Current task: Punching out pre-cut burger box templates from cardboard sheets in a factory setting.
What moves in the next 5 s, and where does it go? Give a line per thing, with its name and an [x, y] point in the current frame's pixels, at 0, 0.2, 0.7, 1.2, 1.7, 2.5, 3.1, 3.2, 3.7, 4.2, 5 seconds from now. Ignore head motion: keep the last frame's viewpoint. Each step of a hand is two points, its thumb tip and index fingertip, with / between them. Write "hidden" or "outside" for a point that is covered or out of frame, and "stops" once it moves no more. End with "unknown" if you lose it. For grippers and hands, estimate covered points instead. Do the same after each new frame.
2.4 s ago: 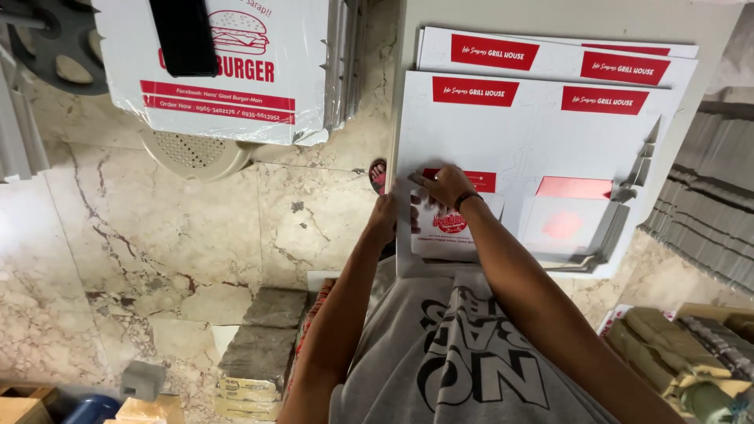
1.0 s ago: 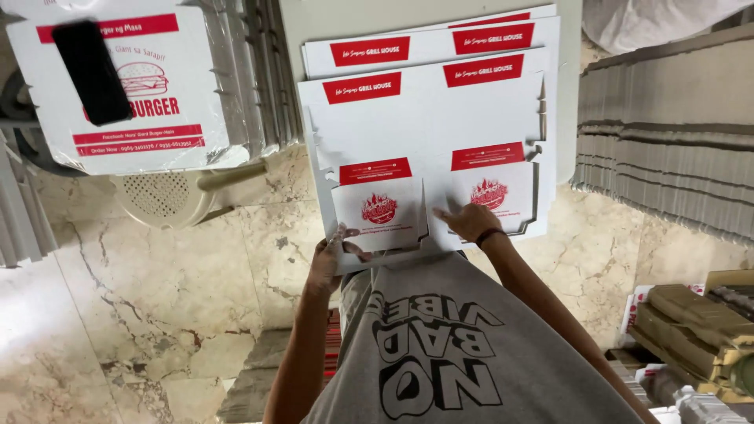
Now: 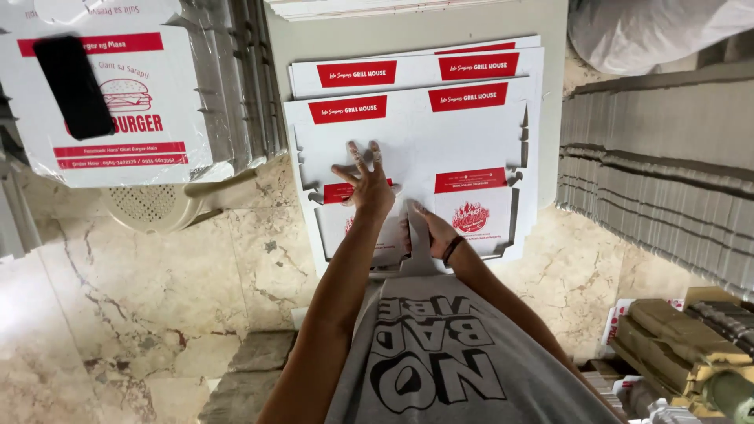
left hand: [386, 190]/[373, 143] [379, 190]/[374, 143] [382, 186]/[368, 141] [407, 211]/[410, 216] [416, 201]/[415, 208] [435, 190]/[445, 205] [421, 199]/[429, 210] [419, 238]/[417, 232] [341, 297]/[341, 288] [142, 125]/[93, 101] [424, 120]/[420, 73]
right hand: [409, 201]/[397, 224] [415, 202]/[408, 219] [421, 208]/[413, 229] [415, 208]/[408, 221] [425, 195]/[443, 213] [431, 199]/[440, 209] [434, 193]/[437, 211] [433, 209]/[433, 222] [455, 275]/[453, 269] [468, 261]/[475, 256] [457, 248]/[442, 254]

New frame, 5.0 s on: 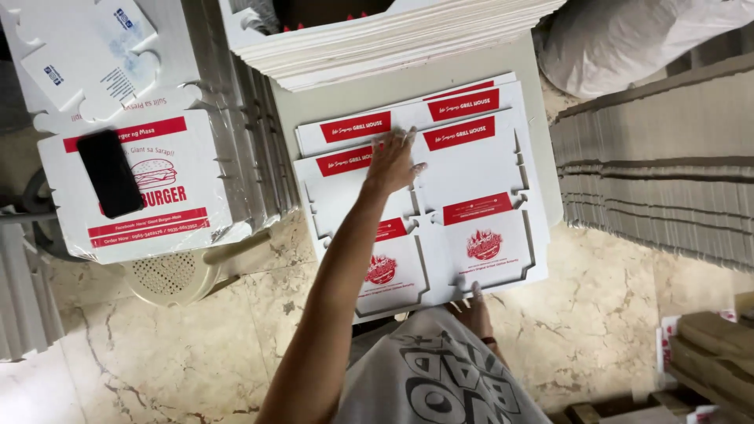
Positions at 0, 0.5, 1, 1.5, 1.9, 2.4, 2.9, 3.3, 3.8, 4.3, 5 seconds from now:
white die-cut cardboard sheets with red print: [429, 216] [440, 253] [440, 384] [469, 246] [426, 217] [424, 214] [410, 197] stops
white and red burger box template bundle: [368, 224] [383, 261] [386, 380] [400, 221] [479, 217] [479, 212] [465, 196] stops
left hand: [424, 165]/[414, 126] [461, 212]/[435, 192] [368, 365]/[375, 324] [413, 324]/[407, 290] [429, 288]/[430, 282] [336, 304]/[323, 287] [324, 283]/[304, 265] [460, 254]/[463, 223] [484, 242]/[498, 204] [501, 247]/[501, 207] [507, 256]/[506, 210]
right hand: [477, 282]/[463, 292] [469, 320]/[465, 324] unknown

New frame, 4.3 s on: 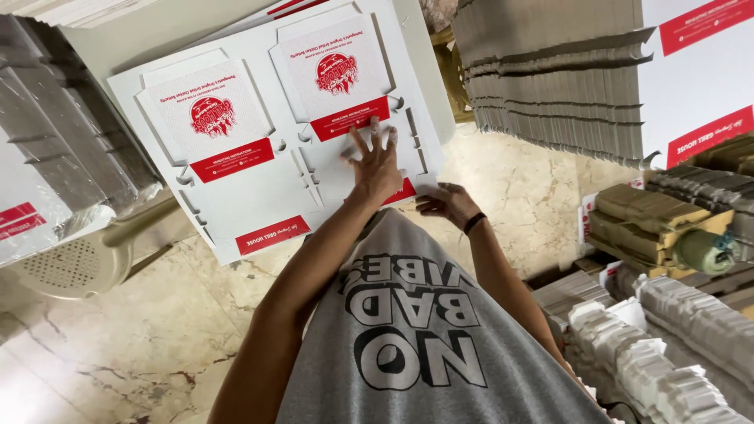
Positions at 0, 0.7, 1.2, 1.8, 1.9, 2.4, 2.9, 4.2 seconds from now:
left hand: [398, 173]/[392, 130] [409, 180]/[399, 131] [407, 182]/[404, 141] [400, 171]/[407, 135] [401, 173]/[406, 136] [400, 185]/[385, 135] [380, 184]/[384, 145] [349, 192]/[386, 175]
right hand: [431, 186]/[425, 186] [420, 189]/[431, 196] [425, 179]/[434, 178] [424, 184]/[444, 190] [427, 178]/[445, 186] [418, 185]/[420, 203] [416, 190]/[414, 197] [337, 214]/[338, 234]

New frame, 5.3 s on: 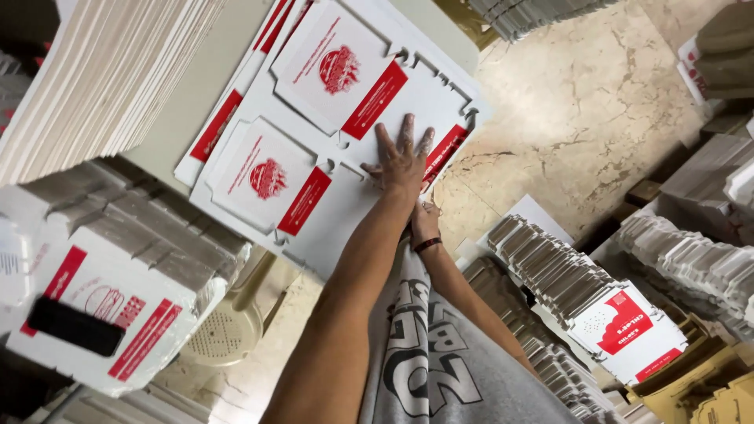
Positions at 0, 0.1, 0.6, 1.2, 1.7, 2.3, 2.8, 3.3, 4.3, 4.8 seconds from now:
white and red burger box template bundle: [383, 105] [383, 105] [383, 105] [391, 106] [415, 89] outside outside outside outside hidden
left hand: [415, 176]/[428, 132] [413, 169]/[431, 133] [422, 170]/[418, 134] [465, 164]/[461, 152] [460, 199]/[448, 200] outside outside outside [390, 114]/[336, 102] [341, 289]/[333, 284]
right hand: [413, 196]/[417, 210] [413, 202]/[408, 211] [426, 183]/[424, 196] [483, 135]/[469, 144] [479, 109]/[472, 122] outside outside outside outside [402, 201]/[397, 196]

